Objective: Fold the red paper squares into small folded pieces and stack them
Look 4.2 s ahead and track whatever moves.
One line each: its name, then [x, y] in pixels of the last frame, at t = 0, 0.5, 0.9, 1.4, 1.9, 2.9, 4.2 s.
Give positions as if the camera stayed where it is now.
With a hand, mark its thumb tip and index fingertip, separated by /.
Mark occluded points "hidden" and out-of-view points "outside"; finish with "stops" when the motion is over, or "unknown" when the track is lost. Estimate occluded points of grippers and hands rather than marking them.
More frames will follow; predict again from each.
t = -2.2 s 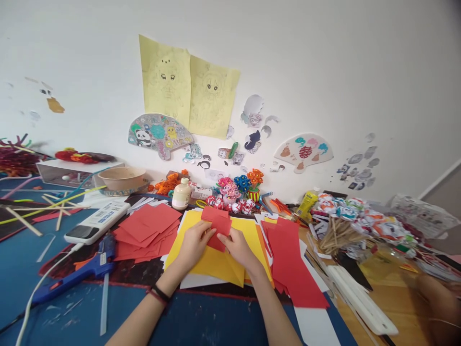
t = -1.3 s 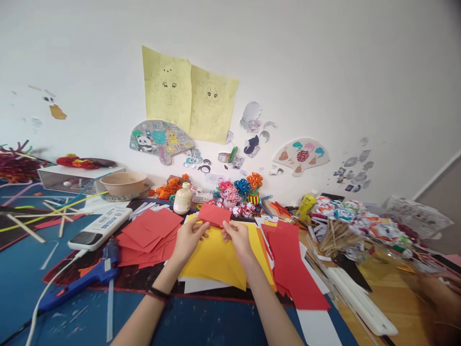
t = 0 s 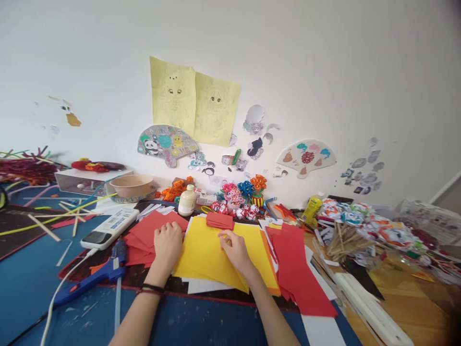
red paper square: [151, 228] [155, 226] [216, 223] [220, 232] [218, 234] [214, 240] [215, 247]
left hand: [181, 230]/[177, 231] [167, 224]/[168, 228] [200, 217]/[202, 218] [215, 227]/[219, 224] [220, 234]/[220, 225] [219, 228]/[219, 227] [213, 224]/[211, 233]
right hand: [222, 238]/[218, 237] [226, 242]/[218, 243] [220, 234]/[217, 231] [223, 232]/[231, 244] [224, 233]/[225, 244] [225, 231]/[223, 238] [222, 236]/[224, 244]

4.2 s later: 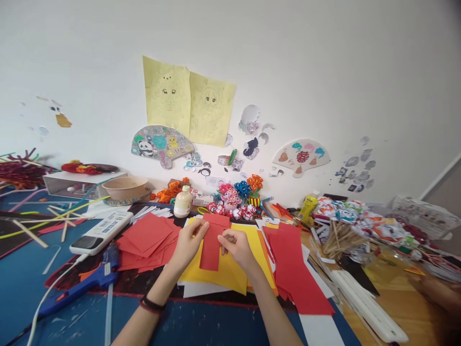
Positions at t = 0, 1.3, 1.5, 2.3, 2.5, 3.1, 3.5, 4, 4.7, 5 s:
red paper square: [211, 248] [214, 245] [217, 245] [225, 235] [225, 236] [225, 232] [216, 249] [218, 245] [216, 259] [216, 260]
left hand: [208, 224]/[207, 234] [216, 234]/[208, 243] [217, 234]/[211, 244] [221, 234]/[213, 249] [222, 235]/[213, 254] [216, 235]/[211, 247] [213, 239]/[209, 249] [212, 232]/[207, 243] [217, 241]/[216, 248] [215, 244]/[215, 250]
right hand: [218, 236]/[221, 245] [222, 235]/[223, 242] [223, 234]/[224, 241] [232, 227]/[232, 234] [234, 226]/[233, 232] [233, 226]/[233, 232] [221, 236]/[222, 240] [227, 231]/[227, 237] [221, 238]/[222, 243] [221, 240]/[222, 244]

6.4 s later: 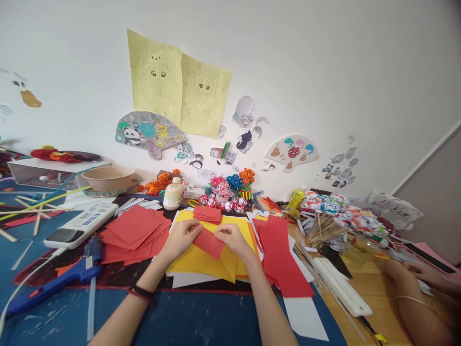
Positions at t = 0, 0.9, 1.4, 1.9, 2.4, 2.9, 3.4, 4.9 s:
red paper square: [209, 242] [207, 223] [216, 225] [217, 225] [213, 224] [214, 228] [214, 227] [209, 240]
left hand: [202, 225]/[198, 235] [202, 221]/[199, 223] [214, 238]/[213, 220] [215, 237]/[216, 224] [199, 218]/[199, 229] [202, 226]/[209, 218] [208, 227]/[209, 224] [203, 222]/[200, 228]
right hand: [218, 235]/[216, 239] [210, 232]/[210, 221] [216, 229]/[216, 216] [216, 231]/[215, 218] [221, 226]/[218, 221] [219, 225]/[215, 221] [216, 225]/[215, 221] [217, 232]/[216, 234]

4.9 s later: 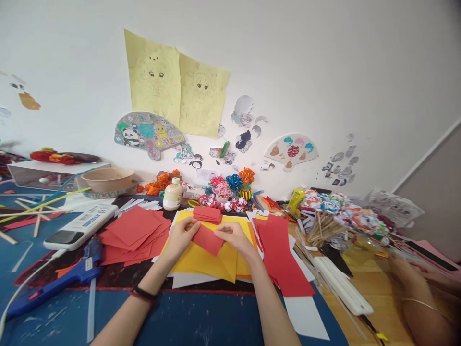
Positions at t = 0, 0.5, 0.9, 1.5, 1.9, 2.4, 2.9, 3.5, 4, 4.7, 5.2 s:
red paper square: [208, 240] [211, 250] [196, 227] [217, 223] [218, 228] [204, 245] [203, 258] [204, 254] [206, 249] [205, 250] [207, 244]
left hand: [202, 222]/[200, 228] [205, 226]/[202, 234] [183, 214]/[185, 217] [209, 226]/[207, 223] [209, 233]/[214, 223] [207, 226]/[206, 228] [207, 232]/[207, 236] [207, 227]/[208, 231] [203, 227]/[202, 233] [202, 227]/[202, 232] [201, 225]/[202, 227]
right hand: [216, 232]/[215, 234] [212, 234]/[210, 238] [217, 235]/[218, 243] [215, 226]/[213, 217] [217, 225]/[215, 221] [214, 228]/[212, 231] [211, 234]/[207, 238] [211, 228]/[208, 233] [213, 230]/[212, 234] [213, 230]/[212, 234] [217, 227]/[214, 228]

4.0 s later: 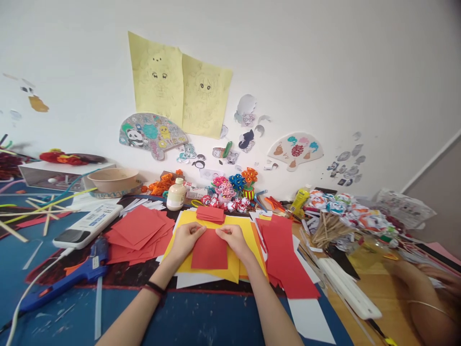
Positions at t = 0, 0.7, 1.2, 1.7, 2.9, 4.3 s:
red paper square: [210, 249] [209, 250] [211, 244] [211, 233] [210, 229] [213, 225]
left hand: [207, 227]/[206, 233] [206, 227]/[206, 232] [205, 225]/[206, 227] [205, 224]/[204, 223] [201, 222]/[199, 224] [208, 223]/[206, 226]
right hand: [217, 230]/[216, 234] [217, 230]/[216, 234] [220, 227]/[218, 228] [220, 229]/[219, 219] [219, 230]/[216, 227] [222, 224]/[222, 236]

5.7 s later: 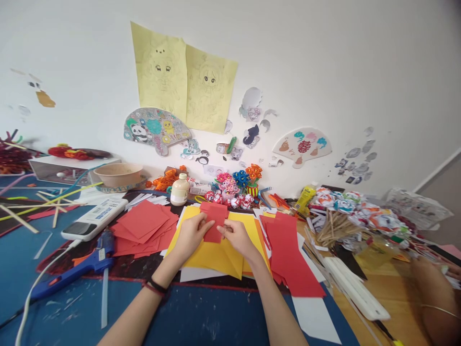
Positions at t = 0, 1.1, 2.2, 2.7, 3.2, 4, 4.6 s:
red paper square: [213, 227] [221, 220] [223, 244] [219, 249] [215, 251] [221, 254] [223, 258]
left hand: [213, 221]/[205, 229] [217, 226]/[222, 225] [215, 222]/[215, 226] [213, 231]/[216, 235] [215, 225]/[216, 231] [218, 226]/[218, 232] [219, 230]/[218, 236]
right hand: [218, 226]/[223, 236] [227, 216]/[228, 232] [221, 224]/[220, 225] [218, 230]/[217, 234] [220, 225]/[217, 229] stops

